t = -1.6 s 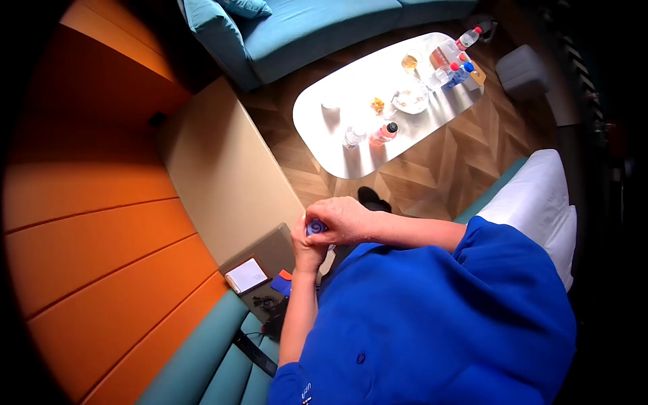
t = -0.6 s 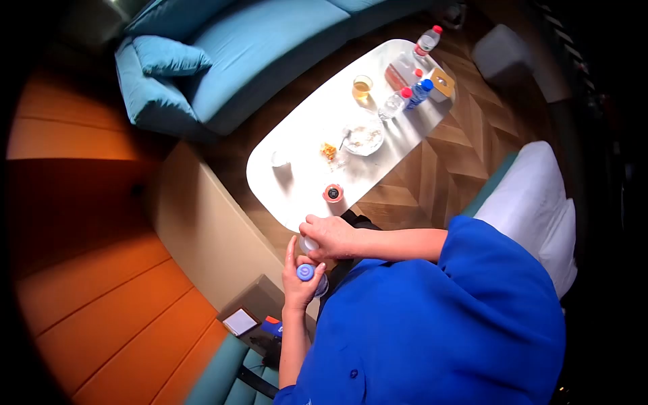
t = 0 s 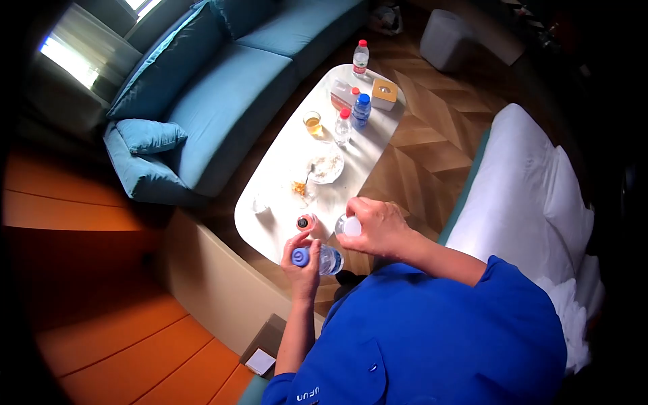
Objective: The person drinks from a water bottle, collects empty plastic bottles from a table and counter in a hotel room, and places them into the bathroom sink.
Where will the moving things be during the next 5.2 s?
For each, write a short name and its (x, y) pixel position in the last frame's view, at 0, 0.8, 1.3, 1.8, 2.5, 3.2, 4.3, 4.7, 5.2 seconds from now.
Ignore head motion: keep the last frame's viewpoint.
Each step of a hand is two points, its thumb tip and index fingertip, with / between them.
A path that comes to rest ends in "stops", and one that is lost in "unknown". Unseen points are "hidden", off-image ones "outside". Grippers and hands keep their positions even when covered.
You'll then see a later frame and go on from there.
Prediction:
water bottle with lavender cap: (323, 259) (374, 141) (378, 134) (373, 144) (376, 98) (381, 87) (394, 70) (396, 68) (411, 68)
clear bottle with white cap: (347, 226) (393, 130) (405, 124) (409, 170) (403, 93) (409, 72) (420, 52) (420, 49) (439, 55)
ribbed clear bottle with red cap: (342, 127) (339, 126) (354, 149) (380, 193) (409, 178) (411, 163) (411, 140) (412, 137) (418, 139)
blue bottle with blue cap: (360, 111) (360, 111) (360, 111) (360, 111) (360, 111) (365, 94) (413, 80) (416, 80) (430, 83)
red-label water bottle with red cap: (360, 58) (360, 58) (360, 58) (360, 58) (360, 58) (360, 58) (360, 58) (367, 54) (377, 50)
left hand: (320, 241)/(310, 232) (388, 136)/(381, 135) (383, 130)/(373, 125) (375, 129)/(365, 123) (404, 101)/(396, 95) (399, 90)/(368, 71) (408, 71)/(397, 63) (410, 70)/(399, 63) (426, 71)/(416, 64)
right hand: (345, 237)/(353, 217) (340, 104)/(339, 96) (354, 118)/(351, 115) (426, 129)/(424, 123) (376, 64)/(369, 65) (371, 79)/(367, 72) (376, 42)/(369, 36) (356, 54)/(355, 42) (383, 42)/(385, 42)

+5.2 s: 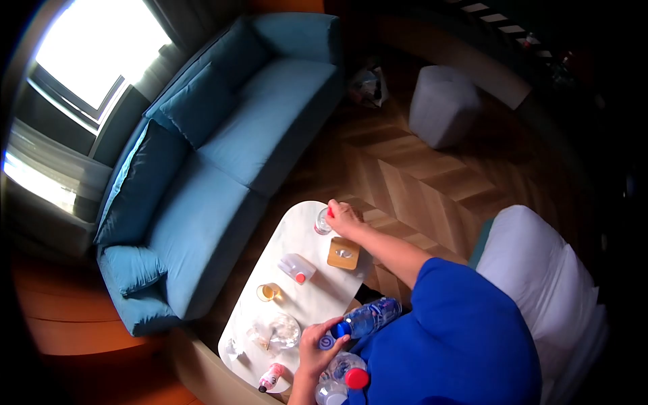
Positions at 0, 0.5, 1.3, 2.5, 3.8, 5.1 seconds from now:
water bottle with lavender cap: (326, 340) (414, 338) (526, 172) (552, 87) (540, 56) (541, 59)
clear bottle with white cap: (330, 391) (384, 387) (524, 208) (551, 92) (551, 67) (549, 64)
ribbed clear bottle with red cap: (347, 369) (414, 371) (542, 214) (562, 105) (555, 68) (549, 67)
blue bottle with blue cap: (370, 318) (446, 331) (538, 212) (563, 120) (549, 73) (544, 75)
red-label water bottle with red cap: (324, 220) (463, 284) (540, 187) (571, 93) (541, 51) (533, 46)
left hand: (349, 338)/(341, 321) (433, 343)/(436, 322) (547, 201)/(549, 191) (564, 104)/(564, 102) (551, 63)/(547, 60) (546, 65)/(542, 61)
right hand: (328, 215)/(333, 209) (471, 283)/(477, 274) (549, 192)/(552, 189) (574, 92)/(576, 92) (541, 38)/(542, 37) (531, 29)/(533, 30)

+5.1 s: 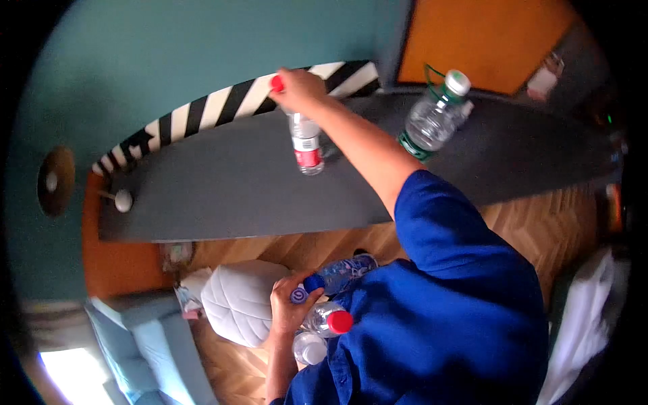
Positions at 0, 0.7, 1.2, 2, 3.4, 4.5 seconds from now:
water bottle with lavender cap: (299, 294) (340, 277) (359, 273) (384, 281) (515, 301) (561, 231)
clear bottle with white cap: (309, 347) (329, 335) (351, 331) (376, 338) (499, 340) (554, 258)
ribbed clear bottle with red cap: (325, 318) (353, 309) (373, 304) (396, 311) (516, 333) (565, 262)
blue bottle with blue cap: (342, 273) (389, 272) (405, 266) (426, 271) (529, 319) hidden
red-label water bottle with red cap: (306, 142) (420, 195) (425, 192) (460, 205) (550, 295) (580, 271)
red-label water bottle with red cap: hidden hidden hidden (400, 142) (531, 328) (567, 301)
large green-label water bottle: (431, 122) (431, 122) (423, 122) hidden (528, 302) (556, 290)
left hand: (323, 290)/(313, 274) (361, 281)/(359, 262) (379, 276)/(378, 257) (403, 283)/(399, 264) (525, 318)/(528, 305) (572, 258)/(572, 250)
right hand: (275, 93)/(288, 80) (400, 120)/(419, 110) (407, 120)/(423, 106) (464, 117)/(474, 118) (571, 300)/(568, 303) (597, 281)/(593, 283)

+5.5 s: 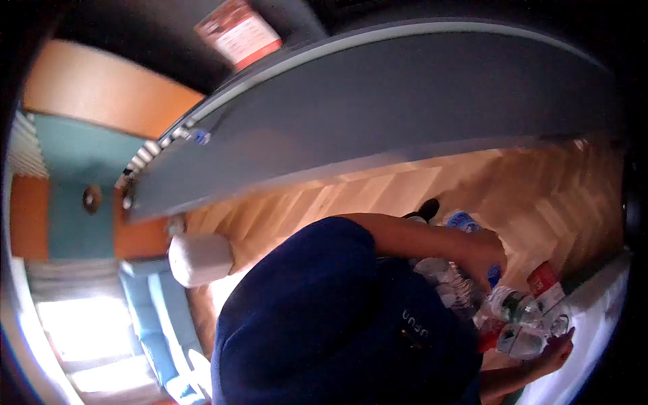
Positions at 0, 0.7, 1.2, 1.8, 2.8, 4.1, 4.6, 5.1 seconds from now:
water bottle with lavender cap: (469, 232) (563, 216) (614, 219) hidden hidden hidden hidden hidden
clear bottle with white cap: (434, 276) (535, 220) (603, 221) hidden hidden hidden hidden hidden
ribbed clear bottle with red cap: (462, 292) (543, 260) (602, 255) hidden hidden hidden hidden hidden
blue bottle with blue cap: hidden (556, 272) (606, 271) hidden hidden hidden hidden hidden
red-label water bottle with red cap: (550, 296) (570, 315) hidden hidden hidden hidden hidden hidden
red-label water bottle with red cap: (511, 339) (542, 332) hidden hidden hidden hidden hidden hidden
large green-label water bottle: (517, 307) (557, 315) hidden hidden hidden hidden hidden hidden
left hand: (482, 292)/(497, 277) (557, 263)/(564, 263) (608, 256)/(610, 254) unknown
right hand: (570, 336)/(565, 334) (575, 352)/(568, 359) unknown

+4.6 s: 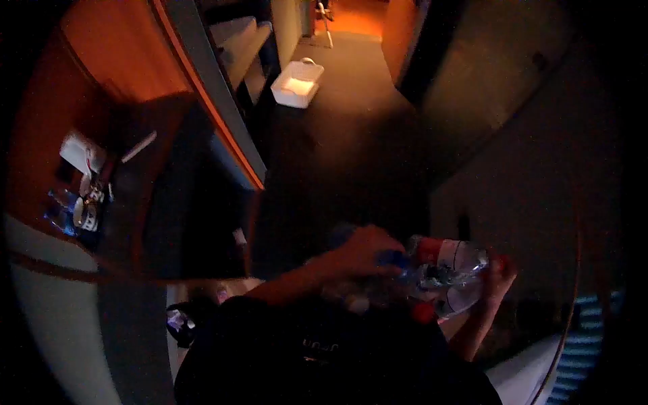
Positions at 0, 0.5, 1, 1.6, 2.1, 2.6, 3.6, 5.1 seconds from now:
water bottle with lavender cap: (349, 240) hidden hidden (249, 36) (243, 36) (237, 36) stops
clear bottle with white cap: (346, 295) (331, 137) (293, 68) (268, 37) (248, 37) (259, 26) (256, 27) (253, 26)
ribbed clear bottle with red cap: (395, 299) (370, 128) (320, 54) (280, 27) (251, 31) (253, 25) (249, 27) (245, 27)
blue bottle with blue cap: (400, 266) hidden hidden (273, 25) (243, 30) (241, 27) stops
red-label water bottle with red cap: (448, 256) (414, 92) (326, 27) outside outside (205, 8) (214, 19) (209, 28)
red-label water bottle with red cap: (458, 298) (429, 133) (341, 35) outside (224, 2) (221, 11) (224, 24) (224, 25)
large green-label water bottle: (437, 277) hidden hidden outside (217, 9) (213, 22) (209, 21) (225, 16)
left hand: (395, 272)/(402, 253) (362, 116)/(364, 107) (312, 50)/(311, 46) (271, 26)/(264, 27) (242, 35)/(234, 35) (242, 30)/(234, 33) stops
right hand: (491, 251)/(494, 263) (440, 69)/(445, 76) (347, 5)/(351, 6) outside outside (203, 2)/(204, 4) (214, 17)/(211, 15) (233, 8)/(232, 3)

